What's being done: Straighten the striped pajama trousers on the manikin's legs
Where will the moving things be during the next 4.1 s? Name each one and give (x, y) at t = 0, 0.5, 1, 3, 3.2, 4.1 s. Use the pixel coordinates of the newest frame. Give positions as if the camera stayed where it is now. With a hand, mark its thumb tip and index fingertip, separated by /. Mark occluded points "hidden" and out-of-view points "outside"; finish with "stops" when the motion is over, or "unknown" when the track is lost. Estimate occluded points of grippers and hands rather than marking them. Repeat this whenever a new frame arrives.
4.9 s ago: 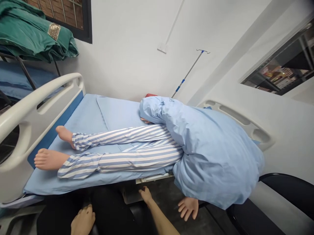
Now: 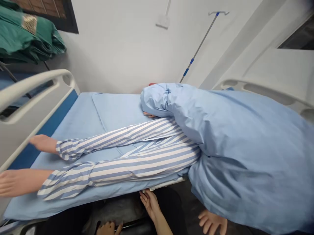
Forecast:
blue and white striped pajama trousers: (133, 166) (133, 166) (133, 166) (120, 166) (126, 164) (138, 165)
black chair with metal frame: (132, 230) (127, 231) (123, 232) hidden hidden hidden
right hand: (146, 188)/(146, 189) (146, 190)/(146, 189) (139, 207)/(139, 201) (76, 155)/(75, 165) (78, 154)/(77, 163) (94, 151)/(91, 159)

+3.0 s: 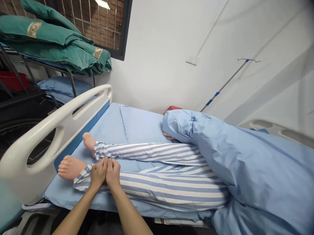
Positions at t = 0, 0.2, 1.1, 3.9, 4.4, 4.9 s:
blue and white striped pajama trousers: (152, 183) (156, 182) (165, 187) (168, 183) (171, 183) (174, 183)
right hand: (111, 158)/(108, 167) (112, 158)/(109, 165) (127, 159)/(122, 165) (154, 164)/(148, 170) (156, 162)/(151, 170) (158, 166)/(153, 173)

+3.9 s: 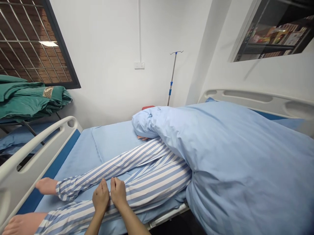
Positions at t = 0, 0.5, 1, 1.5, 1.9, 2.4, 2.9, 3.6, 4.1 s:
blue and white striped pajama trousers: (132, 189) (133, 188) (135, 186) (137, 184) (141, 183) (142, 184) (147, 183) (126, 193) (130, 191)
left hand: (105, 181)/(108, 182) (112, 182)/(115, 179) (114, 179)/(117, 180) unknown
right hand: (114, 178)/(111, 186) (115, 175)/(113, 184) (119, 178)/(117, 186) (122, 174)/(121, 183) (126, 173)/(125, 183) (128, 170)/(127, 180) (135, 172)/(133, 181) (141, 170)/(140, 178) (145, 166)/(145, 174)

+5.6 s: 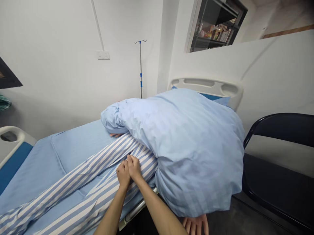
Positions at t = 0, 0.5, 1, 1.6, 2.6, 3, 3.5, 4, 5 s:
blue and white striped pajama trousers: (102, 193) (97, 198) (96, 201) (92, 203) (74, 216) (66, 218) (73, 213) (80, 206) (87, 202)
left hand: (127, 159)/(129, 166) (131, 157)/(134, 164) (136, 156)/(138, 163) (26, 224)/outside outside outside outside/(23, 234) (10, 231)/outside (40, 215)/(49, 217)
right hand: (129, 154)/(128, 163) (134, 153)/(134, 160) (139, 149)/(139, 154) (138, 151)/(139, 156) outside outside outside (16, 227)/outside (39, 209)/(38, 222)

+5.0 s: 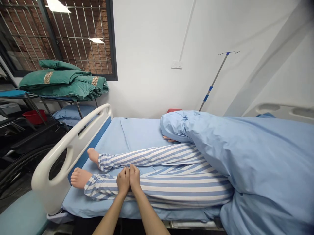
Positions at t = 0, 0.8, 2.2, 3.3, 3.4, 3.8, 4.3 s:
blue and white striped pajama trousers: (158, 182) (159, 182) (160, 184) (167, 185) stops
left hand: (128, 168)/(130, 173) (139, 169)/(140, 176) (154, 170)/(152, 177) (177, 170)/(179, 178) (178, 171)/(180, 178) (180, 172)/(181, 179) (190, 173)/(190, 176)
right hand: (131, 164)/(129, 172) (143, 165)/(141, 172) (166, 169)/(164, 177) (182, 170)/(180, 177) (184, 169)/(182, 177) (191, 169)/(188, 176) (197, 168)/(196, 176)

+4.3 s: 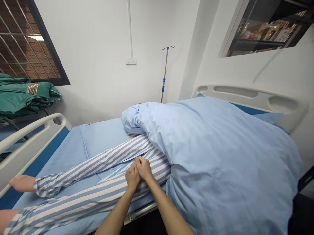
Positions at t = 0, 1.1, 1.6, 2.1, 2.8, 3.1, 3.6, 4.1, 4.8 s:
blue and white striped pajama trousers: (112, 187) (107, 188) (113, 184) (105, 187) (92, 191) (93, 192) (97, 189) (103, 187) (103, 188)
left hand: (135, 164)/(138, 166) (150, 157)/(153, 161) (110, 173)/(108, 182) (54, 195)/(57, 198) (47, 197)/(53, 199) (48, 189)/(53, 195) (66, 182)/(67, 189) (81, 180)/(82, 187) (107, 171)/(108, 178)
right hand: (138, 158)/(138, 165) (153, 152)/(155, 159) (153, 155)/(155, 161) (150, 156)/(152, 161) (41, 199)/(43, 207) (49, 190)/(48, 200) (71, 182)/(72, 191) (88, 176)/(88, 185) (113, 168)/(113, 176)

